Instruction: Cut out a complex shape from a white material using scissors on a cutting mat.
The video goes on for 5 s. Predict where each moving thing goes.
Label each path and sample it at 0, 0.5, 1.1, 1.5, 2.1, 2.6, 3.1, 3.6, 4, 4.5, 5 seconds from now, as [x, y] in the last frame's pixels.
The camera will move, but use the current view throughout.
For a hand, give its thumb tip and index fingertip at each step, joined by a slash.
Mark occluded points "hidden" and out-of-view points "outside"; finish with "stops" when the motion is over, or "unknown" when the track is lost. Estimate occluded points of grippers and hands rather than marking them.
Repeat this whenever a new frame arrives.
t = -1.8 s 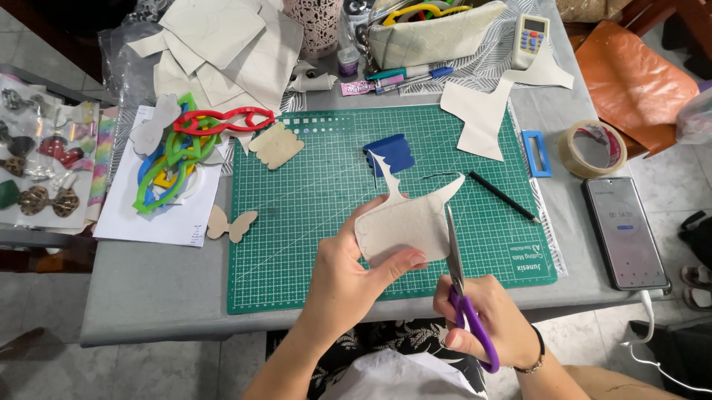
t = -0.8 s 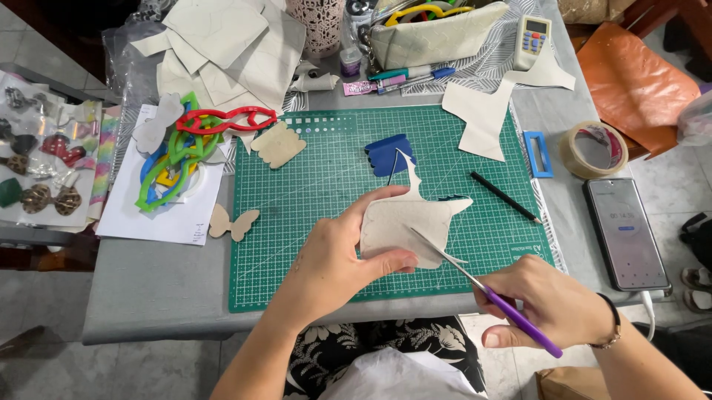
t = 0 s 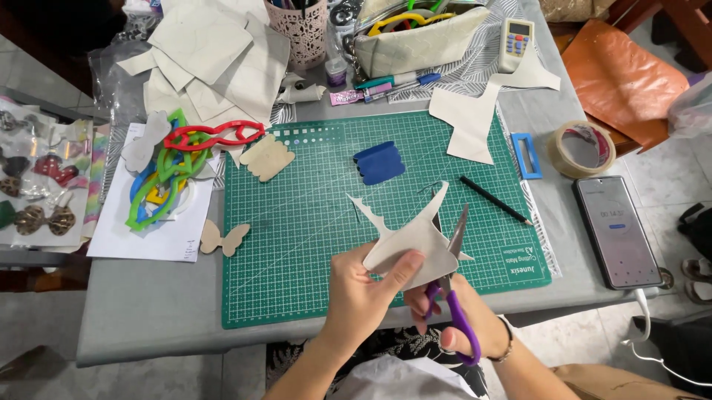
purple-handled scissors: [448, 289] [439, 287] [447, 290] [454, 293] [467, 296] [463, 296] [435, 301] [441, 300] [447, 295] [466, 300] [467, 300]
white scalloped material piece: [414, 251] [410, 255] [403, 256] [399, 254] [393, 260] [396, 260] [411, 268] [405, 269] [400, 270] [396, 276] [395, 279]
left hand: [418, 260]/[415, 264] [415, 265]/[415, 274] [407, 263]/[403, 266] [405, 263]/[397, 264] [399, 265]/[374, 280] [404, 261]/[400, 268] [415, 272]/[407, 279] [410, 268]/[406, 280] [408, 268]/[387, 290] [406, 276]/[365, 297] [410, 265]/[400, 279]
right hand: [447, 339]/[431, 312] [435, 338]/[415, 316] [440, 342]/[438, 324] [451, 347]/[459, 326] [470, 350]/[483, 324] [470, 351]/[472, 327] [429, 349]/[407, 324] [436, 344]/[421, 324] [447, 351]/[457, 330] [471, 356]/[483, 328] [470, 353]/[487, 327]

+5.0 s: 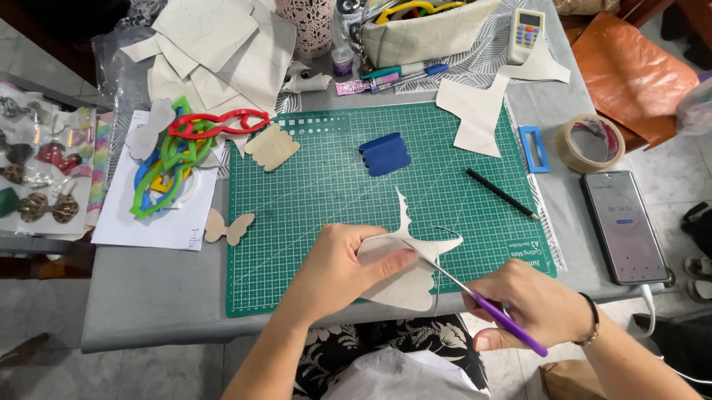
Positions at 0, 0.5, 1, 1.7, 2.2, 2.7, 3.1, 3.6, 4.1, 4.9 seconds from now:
purple-handled scissors: [472, 293] [446, 309] [441, 313] [451, 304] [455, 296] [465, 297] [469, 300] [470, 297] [432, 291] [438, 290]
white scalloped material piece: [399, 271] [424, 279] [427, 283] [415, 276] [401, 270] [399, 269] [397, 271] [400, 253] [387, 231] [389, 232]
left hand: [415, 257]/[405, 271] [423, 262]/[376, 290] [426, 267]/[411, 279] [416, 261]/[371, 287] [411, 259]/[399, 250] [412, 256]/[405, 261] [411, 260]/[404, 265] [410, 245]/[394, 173] [418, 244]/[411, 228] [419, 255]/[404, 264]
right hand: [474, 346]/[490, 320] [439, 352]/[404, 326] [423, 346]/[400, 324] [439, 337]/[439, 328] [450, 345]/[458, 333] [464, 350]/[474, 337] [467, 353]/[484, 337] [468, 349]/[482, 337] [410, 336]/[421, 326] [424, 336]/[433, 321]

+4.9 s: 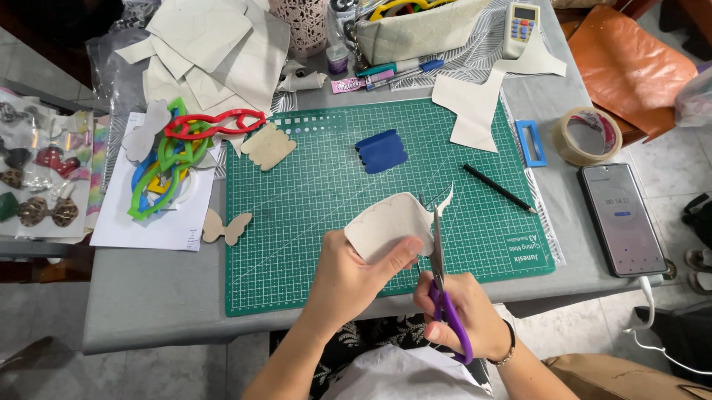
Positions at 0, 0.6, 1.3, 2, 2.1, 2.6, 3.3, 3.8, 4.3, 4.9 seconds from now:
purple-handled scissors: [439, 284] [445, 287] [442, 283] [442, 284] [440, 284] [442, 279] [449, 278] stops
white scalloped material piece: [389, 228] [391, 230] [395, 236] [397, 238] [398, 239] [403, 250] [415, 259] [410, 257] [402, 244] [399, 217]
left hand: [420, 249]/[405, 260] [419, 248]/[411, 258] [418, 244]/[405, 262] [417, 241]/[393, 267] [415, 237]/[404, 255] [423, 245]/[398, 272] [434, 255]/[428, 256] [428, 254]/[425, 253] [420, 250]/[402, 264] [402, 231]/[409, 220]
right hand: [426, 331]/[435, 316] [432, 336]/[450, 323] [428, 330]/[445, 319] [424, 326]/[444, 321] [423, 327]/[441, 320] [429, 323]/[440, 313] [434, 323]/[431, 312] [437, 322]/[443, 313] [439, 321]/[451, 312] [431, 317]/[441, 311]

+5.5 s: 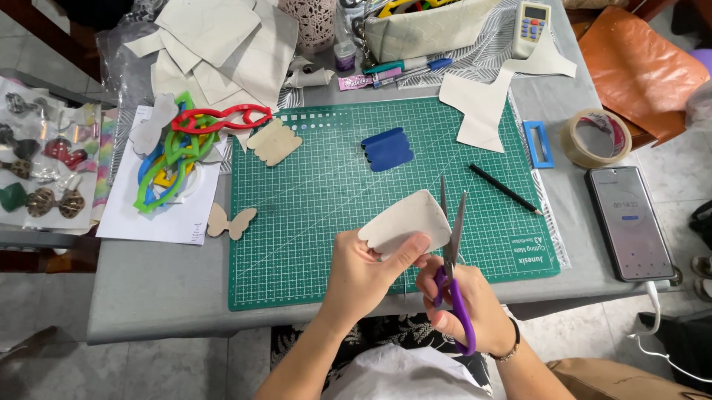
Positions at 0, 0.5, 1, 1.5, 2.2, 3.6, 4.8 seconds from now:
purple-handled scissors: [449, 270] [455, 277] [471, 284] [485, 287] [486, 294] [440, 286] [446, 284]
white scalloped material piece: [406, 226] [405, 226] [406, 232] [412, 237] [415, 241] [415, 253] [416, 252]
left hand: [426, 244]/[416, 258] [424, 244]/[417, 261] [422, 252]/[409, 267] [423, 259]/[401, 276] [422, 264]/[397, 278] [436, 259]/[428, 263] [437, 255]/[429, 268]
right hand: [438, 318]/[439, 302] [444, 327]/[455, 311] [467, 340]/[480, 315] [485, 343]/[501, 315] [491, 348]/[510, 318] [426, 334]/[404, 290] [435, 333]/[425, 313]

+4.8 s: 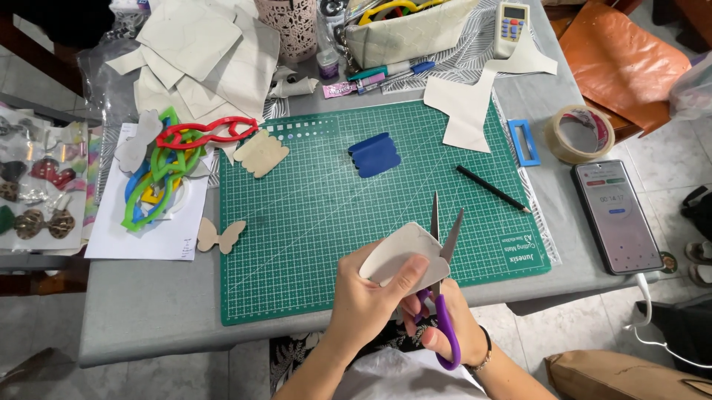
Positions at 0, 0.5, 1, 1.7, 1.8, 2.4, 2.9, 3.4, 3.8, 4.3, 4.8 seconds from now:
purple-handled scissors: [437, 288] [444, 289] [459, 292] [475, 292] [468, 290] [436, 291] [438, 287] [448, 286] [464, 291] [472, 289] [458, 287]
white scalloped material piece: [405, 258] [398, 255] [395, 258] [399, 258] [401, 259] [410, 265] [400, 262] [393, 266] [393, 267] [393, 268] [420, 272]
left hand: [425, 260]/[418, 273] [417, 263]/[407, 271] [415, 267]/[353, 274] [412, 258]/[398, 272] [417, 260]/[409, 269] [420, 263]/[412, 274] [411, 260]/[409, 265] [407, 262]/[374, 285] [409, 267]/[358, 279] [407, 272]/[387, 279] [428, 256]/[429, 258]
right hand: [427, 338]/[419, 317] [435, 342]/[442, 324] [459, 348]/[472, 326] [480, 348]/[493, 319] [477, 344]/[479, 318] [430, 337]/[403, 308] [432, 335]/[422, 316] [447, 341]/[459, 321] [466, 345]/[479, 321] [477, 343]/[494, 315] [460, 330]/[454, 316]

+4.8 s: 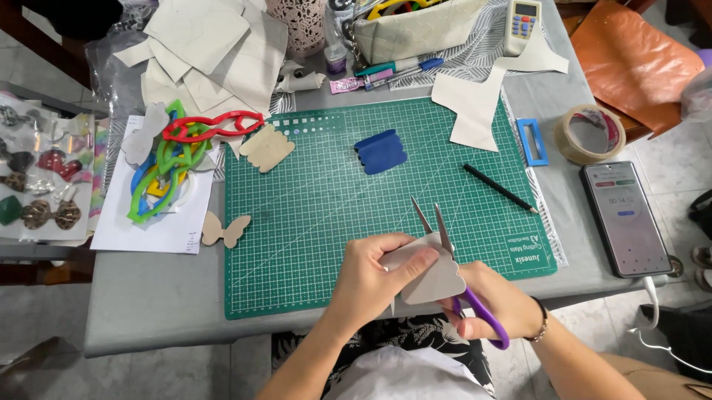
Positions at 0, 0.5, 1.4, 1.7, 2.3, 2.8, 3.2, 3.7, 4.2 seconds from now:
purple-handled scissors: [462, 287] [448, 309] [447, 299] [448, 289] [456, 284] [454, 280] [463, 283] [470, 276] [506, 232]
white scalloped material piece: [424, 270] [434, 276] [420, 276] [409, 271] [398, 263] [399, 267] [398, 267] [394, 251] [364, 229]
left hand: [432, 255]/[433, 257] [427, 251]/[418, 270] [416, 252]/[409, 271] [414, 249]/[409, 264] [410, 243]/[408, 246] [417, 248]/[411, 254] [417, 249]/[408, 250] [415, 247]/[381, 215] [379, 221]/[369, 200]
right hand: [462, 330]/[456, 315] [431, 338]/[401, 310] [433, 331]/[432, 319] [437, 329]/[450, 319] [448, 330]/[469, 318] [453, 329]/[462, 314] [462, 332]/[474, 313] [469, 325]/[489, 304] [485, 276]/[506, 277]

